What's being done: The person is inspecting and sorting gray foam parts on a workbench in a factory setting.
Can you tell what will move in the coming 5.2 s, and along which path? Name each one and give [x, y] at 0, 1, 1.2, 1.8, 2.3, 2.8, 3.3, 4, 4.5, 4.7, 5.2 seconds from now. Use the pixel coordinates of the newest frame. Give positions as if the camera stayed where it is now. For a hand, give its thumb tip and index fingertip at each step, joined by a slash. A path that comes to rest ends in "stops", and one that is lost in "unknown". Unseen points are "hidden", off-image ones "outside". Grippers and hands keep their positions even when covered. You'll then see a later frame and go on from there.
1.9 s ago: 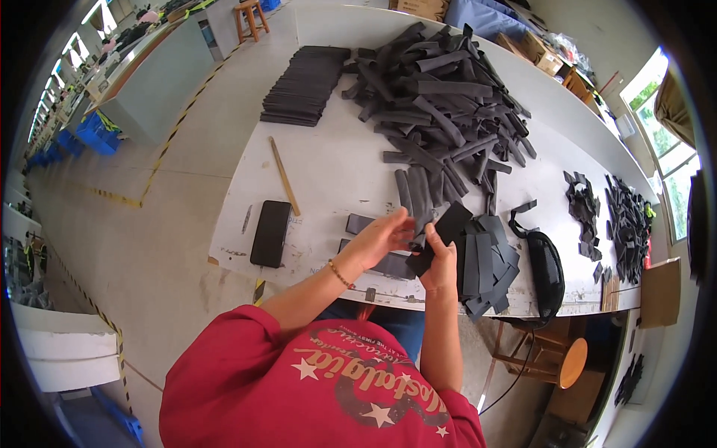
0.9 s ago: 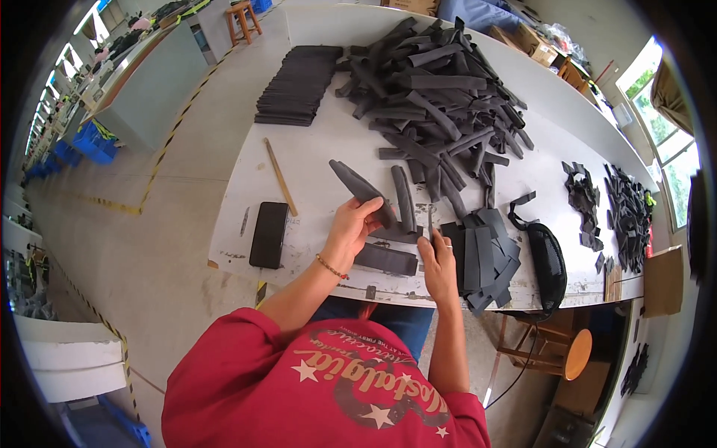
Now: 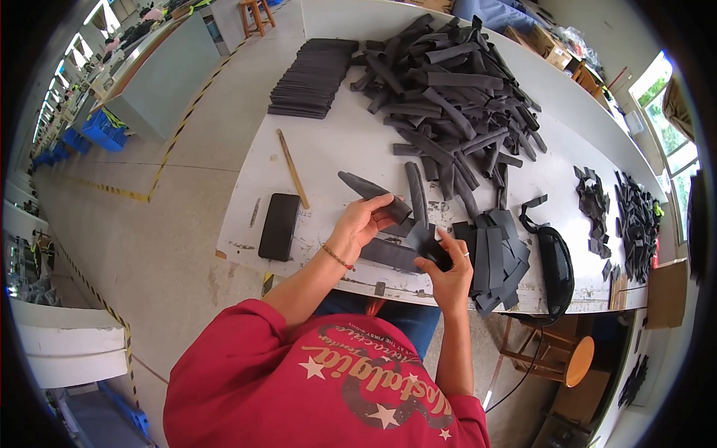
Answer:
gray fabric sleeve: [375, 194] [379, 193] [374, 174] [364, 189] [366, 197] [364, 202] [369, 205] [385, 252] [395, 255] stops
flat black insert strip: [429, 245] [428, 235] [408, 240] [404, 244] hidden hidden hidden hidden hidden hidden hidden
left hand: [387, 194]/[394, 196] [411, 212]/[405, 196] [410, 205]/[415, 205] [400, 207]/[416, 213] [384, 189]/[404, 189] [388, 204]/[409, 203] [379, 195]/[403, 191] [370, 238]/[366, 235] [398, 211]/[391, 211] [414, 199]/[400, 205] [408, 199]/[405, 196]
right hand: [420, 260]/[432, 240] [422, 242]/[431, 222] [401, 248]/[417, 233] [400, 249]/[409, 238] [414, 252]/[418, 249] [409, 248]/[413, 246] [422, 239]/[423, 240] [426, 256]/[432, 255] [449, 257]/[455, 255] [478, 254]/[487, 253] [493, 258]/[493, 260]

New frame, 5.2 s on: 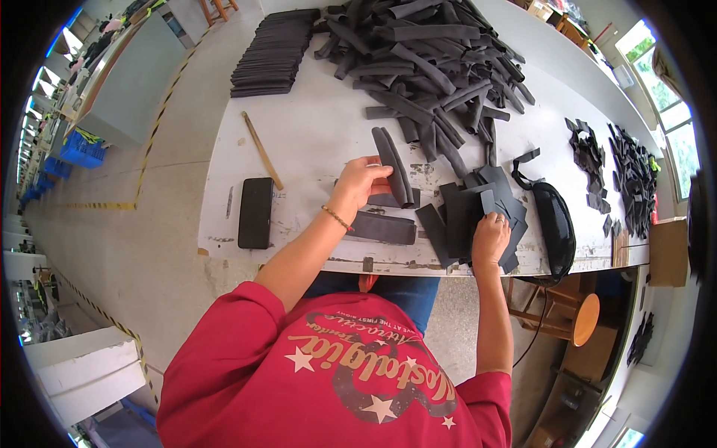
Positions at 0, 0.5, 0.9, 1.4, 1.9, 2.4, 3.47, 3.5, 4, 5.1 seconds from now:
gray fabric sleeve: [392, 166] [370, 173] [366, 168] [372, 176] [366, 170] [336, 167] [334, 172] [334, 174] [335, 173] [356, 186]
flat black insert strip: [488, 208] [499, 197] [428, 221] [419, 220] [421, 212] [393, 220] hidden hidden hidden hidden
left hand: [388, 165]/[385, 162] [382, 170]/[390, 173] [379, 169]/[385, 168] [385, 178]/[390, 175] [392, 182]/[391, 172] [389, 178]/[405, 181] [366, 172]/[388, 172] [367, 174]/[389, 174] [360, 169]/[385, 165] [335, 168]/[344, 164]
right hand: [488, 219]/[488, 222] [503, 208]/[514, 188] [421, 236]/[436, 226] [419, 228]/[421, 210] [418, 218]/[424, 197] [390, 226]/[401, 209] [390, 225]/[397, 223] [389, 225]/[396, 222] [386, 209]/[395, 212] [407, 210]/[414, 213]

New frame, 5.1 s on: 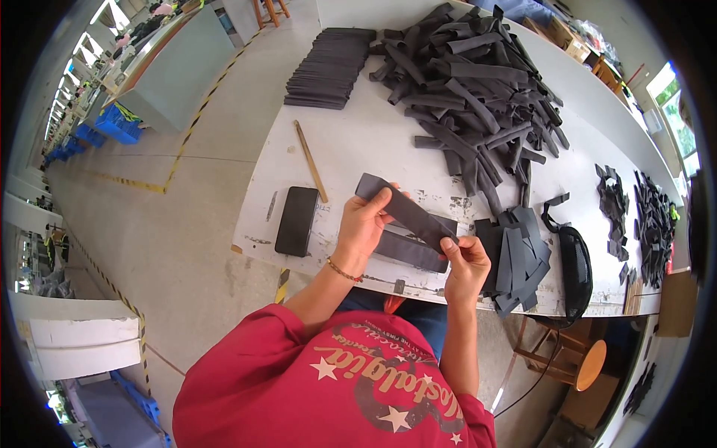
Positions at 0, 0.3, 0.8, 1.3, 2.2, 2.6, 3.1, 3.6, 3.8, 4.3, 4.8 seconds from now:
gray fabric sleeve: [404, 211] [395, 202] [395, 206] [402, 206] [416, 221] [423, 225] stops
gray fabric sleeve: [429, 142] [429, 142] [429, 142] [429, 142] [429, 142] [429, 142] [430, 146] [425, 171] [420, 174] [404, 174] [414, 183]
flat black insert strip: hidden hidden hidden hidden hidden hidden [503, 250] [508, 253] [489, 238] [458, 233] [445, 221]
left hand: [386, 190]/[393, 188] [405, 188]/[421, 184] [402, 193]/[420, 195] [404, 192]/[423, 194] [393, 201]/[392, 194] [421, 171]/[420, 168] [453, 145]/[452, 148] [426, 175]/[428, 174] [418, 174]/[423, 174] [410, 176]/[419, 176] [414, 181]/[423, 180]
right hand: [446, 239]/[452, 243] [443, 233]/[449, 238] [435, 233]/[440, 238] [426, 240]/[431, 232] [455, 218]/[457, 222] [496, 240]/[503, 240] [503, 265]/[506, 263] [519, 256]/[522, 249] [490, 247]/[501, 241] [457, 245]/[466, 223] [451, 236]/[454, 216]

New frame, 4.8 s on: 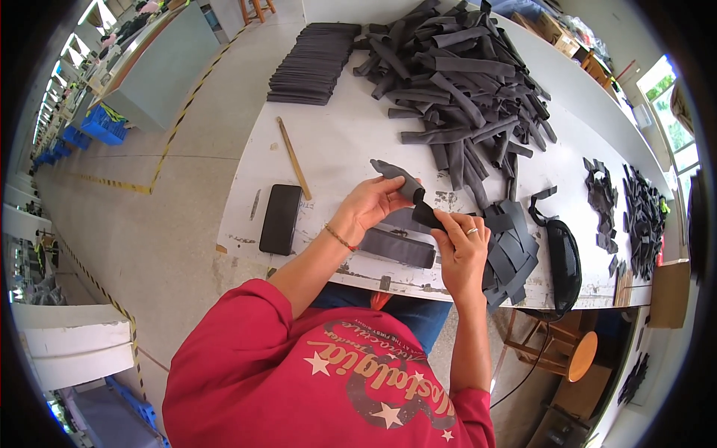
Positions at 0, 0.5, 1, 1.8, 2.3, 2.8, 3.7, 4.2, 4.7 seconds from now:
gray fabric sleeve: [399, 179] [402, 184] [386, 167] [372, 169] [377, 179] [370, 184] [362, 185] [373, 190] [388, 211]
flat black insert strip: [430, 217] [436, 211] [430, 222] [420, 226] [426, 233] hidden hidden hidden hidden
left hand: [399, 177]/[408, 176] [408, 187]/[415, 178] [424, 193]/[423, 175] [418, 195]/[435, 207] [398, 171]/[408, 173] [394, 183]/[410, 186] [378, 177]/[397, 178] [387, 182]/[401, 183] [359, 180]/[374, 180]
right hand: [437, 233]/[440, 213] [451, 225]/[450, 209] [423, 227]/[439, 203] [413, 240]/[420, 230] [420, 244]/[426, 239] [417, 241]/[421, 240] [415, 233]/[420, 229] [423, 223]/[420, 217] [428, 226]/[431, 229]

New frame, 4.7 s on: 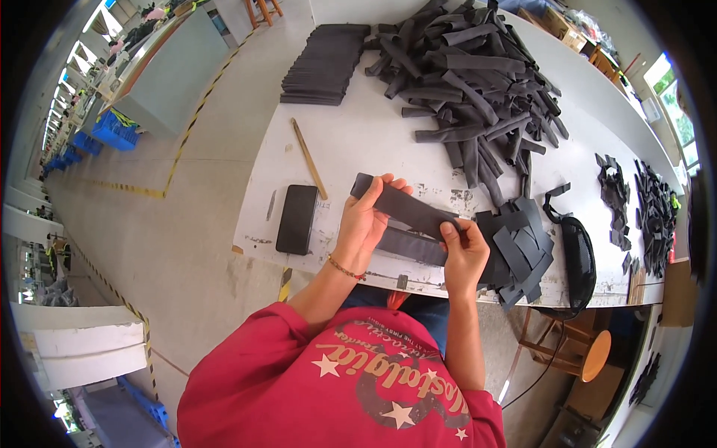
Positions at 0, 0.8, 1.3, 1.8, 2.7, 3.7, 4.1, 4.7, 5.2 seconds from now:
gray fabric sleeve: [406, 208] [409, 224] [409, 246] [414, 248] stops
gray fabric sleeve: [446, 134] [446, 134] [446, 134] [446, 134] [433, 150] [402, 172] [411, 182] [417, 165] [413, 186]
flat black insert strip: hidden hidden hidden [506, 244] [506, 250] [446, 236] [442, 223] [439, 229] [442, 246]
left hand: [375, 177]/[390, 178] [383, 193]/[395, 197] [386, 233]/[384, 228] [428, 173]/[426, 170] [432, 161]/[425, 161] [414, 174]/[417, 177] [420, 183]/[426, 182] [432, 187]/[443, 182] [431, 180]/[447, 185]
right hand: [445, 223]/[447, 226] [439, 243]/[443, 232] [443, 260]/[452, 249] [498, 254]/[509, 247] [504, 261]/[507, 259] [444, 249]/[455, 229] [450, 238]/[454, 224] [440, 238]/[456, 220] [435, 252]/[450, 242]

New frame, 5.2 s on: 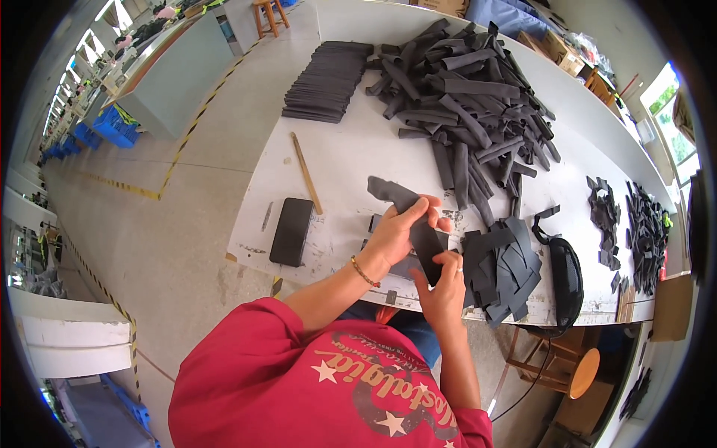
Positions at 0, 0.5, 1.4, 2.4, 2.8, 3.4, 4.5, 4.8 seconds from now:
gray fabric sleeve: [406, 204] [393, 187] [400, 210] [386, 204] [389, 211] [416, 225] [414, 237] [414, 237]
gray fabric sleeve: [443, 165] [443, 165] [443, 165] [443, 165] [443, 165] [443, 165] [438, 163] [428, 173]
left hand: [423, 199]/[438, 204] [420, 209]/[437, 214] [410, 198]/[428, 199] [400, 200]/[424, 202] [391, 196]/[416, 190] [383, 201]/[384, 201] [441, 165]/[430, 164] [419, 175]/[421, 179]
right hand: [425, 268]/[439, 258] [414, 248]/[423, 239] [434, 266]/[442, 264] [421, 251]/[429, 251] [435, 241]/[433, 237] [454, 232]/[453, 232] [520, 282]/[524, 278] [471, 262]/[486, 264]

